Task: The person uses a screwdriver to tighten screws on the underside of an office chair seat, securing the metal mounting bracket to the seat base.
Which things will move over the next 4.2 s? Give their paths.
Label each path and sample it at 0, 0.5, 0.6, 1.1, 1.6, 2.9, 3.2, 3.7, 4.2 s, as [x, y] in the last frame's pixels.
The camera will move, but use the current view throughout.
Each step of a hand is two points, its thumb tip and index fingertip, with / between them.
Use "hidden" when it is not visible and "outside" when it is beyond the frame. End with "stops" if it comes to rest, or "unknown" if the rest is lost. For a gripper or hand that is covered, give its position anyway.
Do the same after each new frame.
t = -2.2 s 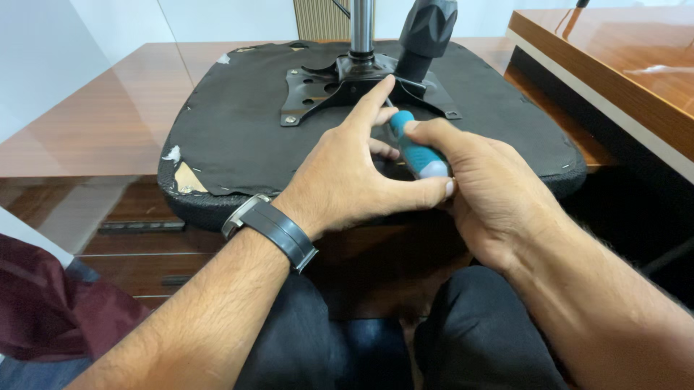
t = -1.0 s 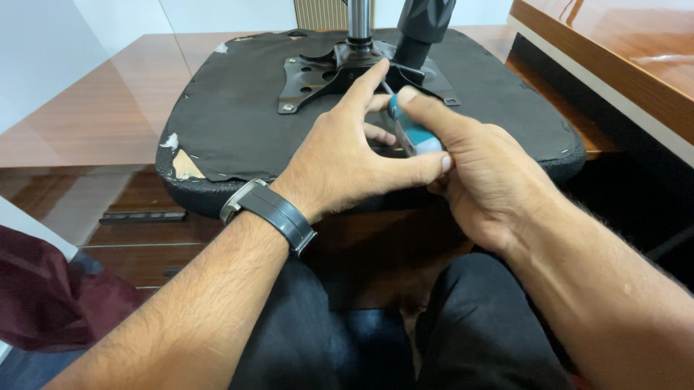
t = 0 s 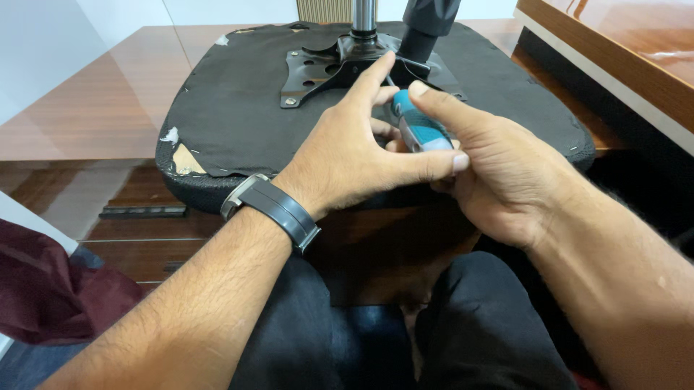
teal and grey screwdriver: [413, 117] [387, 85] [386, 81] [398, 105] [398, 118] [412, 113] [412, 108] [413, 110] [412, 114]
left hand: [447, 166]/[386, 49] [414, 103]/[355, 45] [408, 92]/[357, 51] [428, 134]/[376, 63] [454, 173]/[378, 55] [438, 166]/[361, 46] [436, 157]/[356, 42] [433, 151]/[358, 44] [442, 169]/[372, 49]
right hand: [434, 96]/[409, 127] [407, 66]/[399, 106] [403, 56]/[391, 94] [395, 82]/[388, 88] [394, 91]/[384, 103] [408, 86]/[396, 101] [405, 81]/[399, 98] [405, 81]/[398, 106] [406, 81]/[390, 105]

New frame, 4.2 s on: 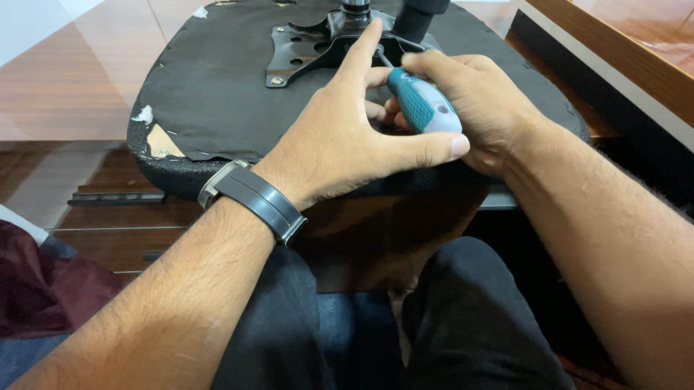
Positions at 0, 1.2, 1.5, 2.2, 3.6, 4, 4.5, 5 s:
left hand: [445, 152]/[372, 20] [439, 131]/[366, 17] [440, 137]/[366, 18] [437, 130]/[365, 15] [438, 148]/[378, 20] [443, 153]/[380, 22] [440, 138]/[372, 21] [447, 141]/[376, 17]

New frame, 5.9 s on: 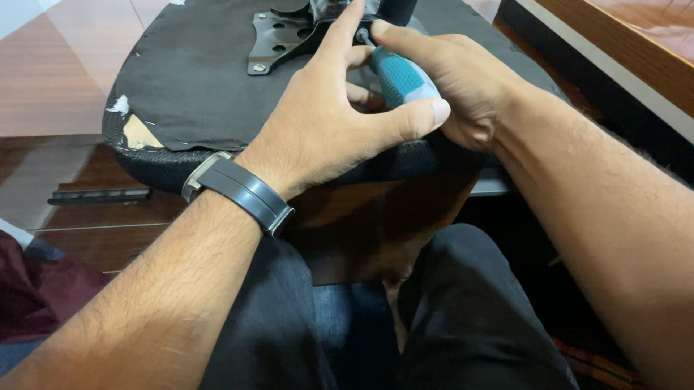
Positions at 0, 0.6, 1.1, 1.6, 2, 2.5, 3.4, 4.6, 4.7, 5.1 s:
teal and grey screwdriver: [395, 73] [408, 73] [402, 78] [403, 84] [398, 83] [394, 83] [397, 88] [396, 89] [396, 90] [393, 85]
left hand: [428, 127]/[353, 2] [426, 129]/[357, 5] [434, 133]/[359, 1] [430, 138]/[365, 5] [431, 136]/[359, 4] [431, 131]/[358, 4] [434, 141]/[360, 10] [433, 140]/[361, 8] stops
right hand: [388, 40]/[367, 69] [400, 36]/[377, 71] [385, 45]/[369, 64] [381, 55]/[372, 74] [389, 37]/[374, 64] [390, 48]/[371, 70] [370, 52]/[367, 73] [368, 52]/[365, 74] [370, 55]/[369, 77] [384, 42]/[369, 63]

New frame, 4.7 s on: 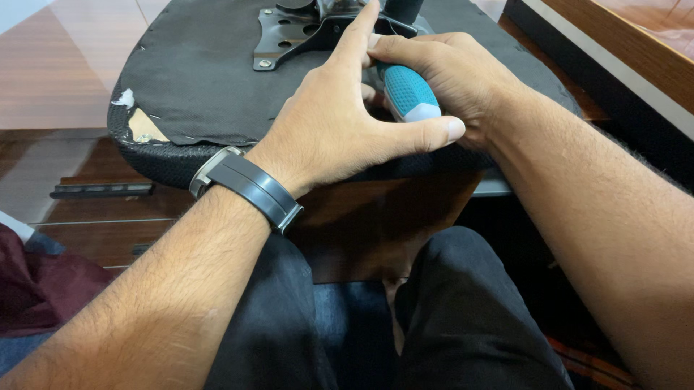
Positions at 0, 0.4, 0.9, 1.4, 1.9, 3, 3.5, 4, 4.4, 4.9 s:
teal and grey screwdriver: [403, 85] [401, 79] [402, 79] [400, 76] [400, 71] [381, 97] [389, 76] [389, 84] stops
left hand: [440, 135]/[370, 2] [437, 135]/outside [439, 132]/outside [438, 131]/[379, 14] [435, 123]/[370, 12] [388, 56]/[358, 4] [448, 115]/[403, 27] [434, 124]/outside [431, 127]/outside [431, 127]/outside
right hand: [379, 48]/[376, 72] [393, 35]/[377, 58] [386, 47]/[375, 64] [393, 38]/[382, 56] [389, 31]/[379, 53] [382, 52]/[369, 55] [388, 30]/[376, 54] [373, 37]/[374, 53] stops

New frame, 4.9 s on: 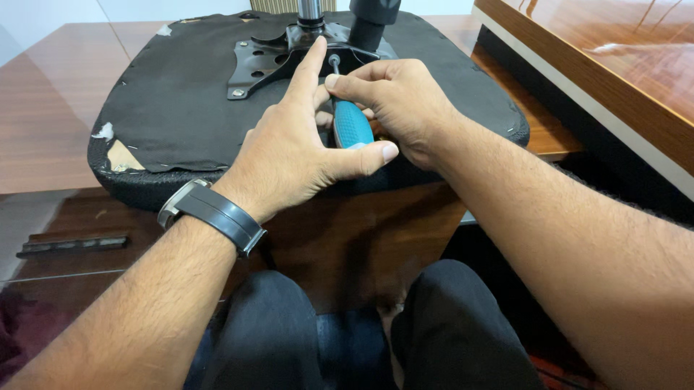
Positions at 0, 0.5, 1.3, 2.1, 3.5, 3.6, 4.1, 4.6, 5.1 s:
teal and grey screwdriver: [349, 119] [348, 117] [359, 102] [357, 109] [347, 127] [348, 130] [350, 103] [351, 94] [368, 101]
left hand: [385, 156]/[315, 38] [380, 154]/[310, 40] [389, 147]/[320, 51] [381, 159]/[317, 53] [371, 160]/[350, 118] [374, 165]/[348, 110] [374, 184]/[316, 110] [391, 188]/[313, 133] [391, 132]/[305, 141]
right hand: [332, 82]/[334, 91] [331, 82]/[332, 90] [348, 69]/[338, 87] [337, 77]/[337, 83] [323, 103]/[318, 115] [329, 110]/[325, 117] [340, 107]/[338, 101] [349, 108]/[352, 109] [371, 92]/[361, 121]

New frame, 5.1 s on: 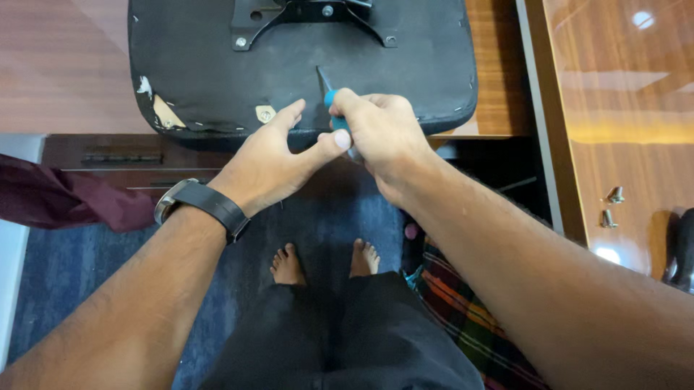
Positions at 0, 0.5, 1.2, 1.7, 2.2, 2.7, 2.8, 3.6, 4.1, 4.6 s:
teal and grey screwdriver: [335, 106] [337, 101] [339, 109] [331, 112] [324, 106] [326, 105] [326, 107] [283, 135] [272, 130] [275, 122]
left hand: [343, 145]/[293, 104] [347, 144]/[302, 107] [334, 136]/[304, 113] [327, 127]/[306, 118] [322, 116]/[308, 112] [317, 115]/[314, 112] [311, 114]/[303, 111] [270, 122]/[283, 130] [263, 107]/[284, 123] [270, 108]/[289, 116]
right hand: [336, 102]/[329, 118] [330, 107]/[333, 121] [333, 108]/[333, 124] [327, 103]/[325, 130] [322, 102]/[317, 117] [313, 124]/[321, 136] [314, 127]/[332, 121] [247, 151]/[280, 140] [237, 139]/[291, 124] [244, 140]/[283, 104]

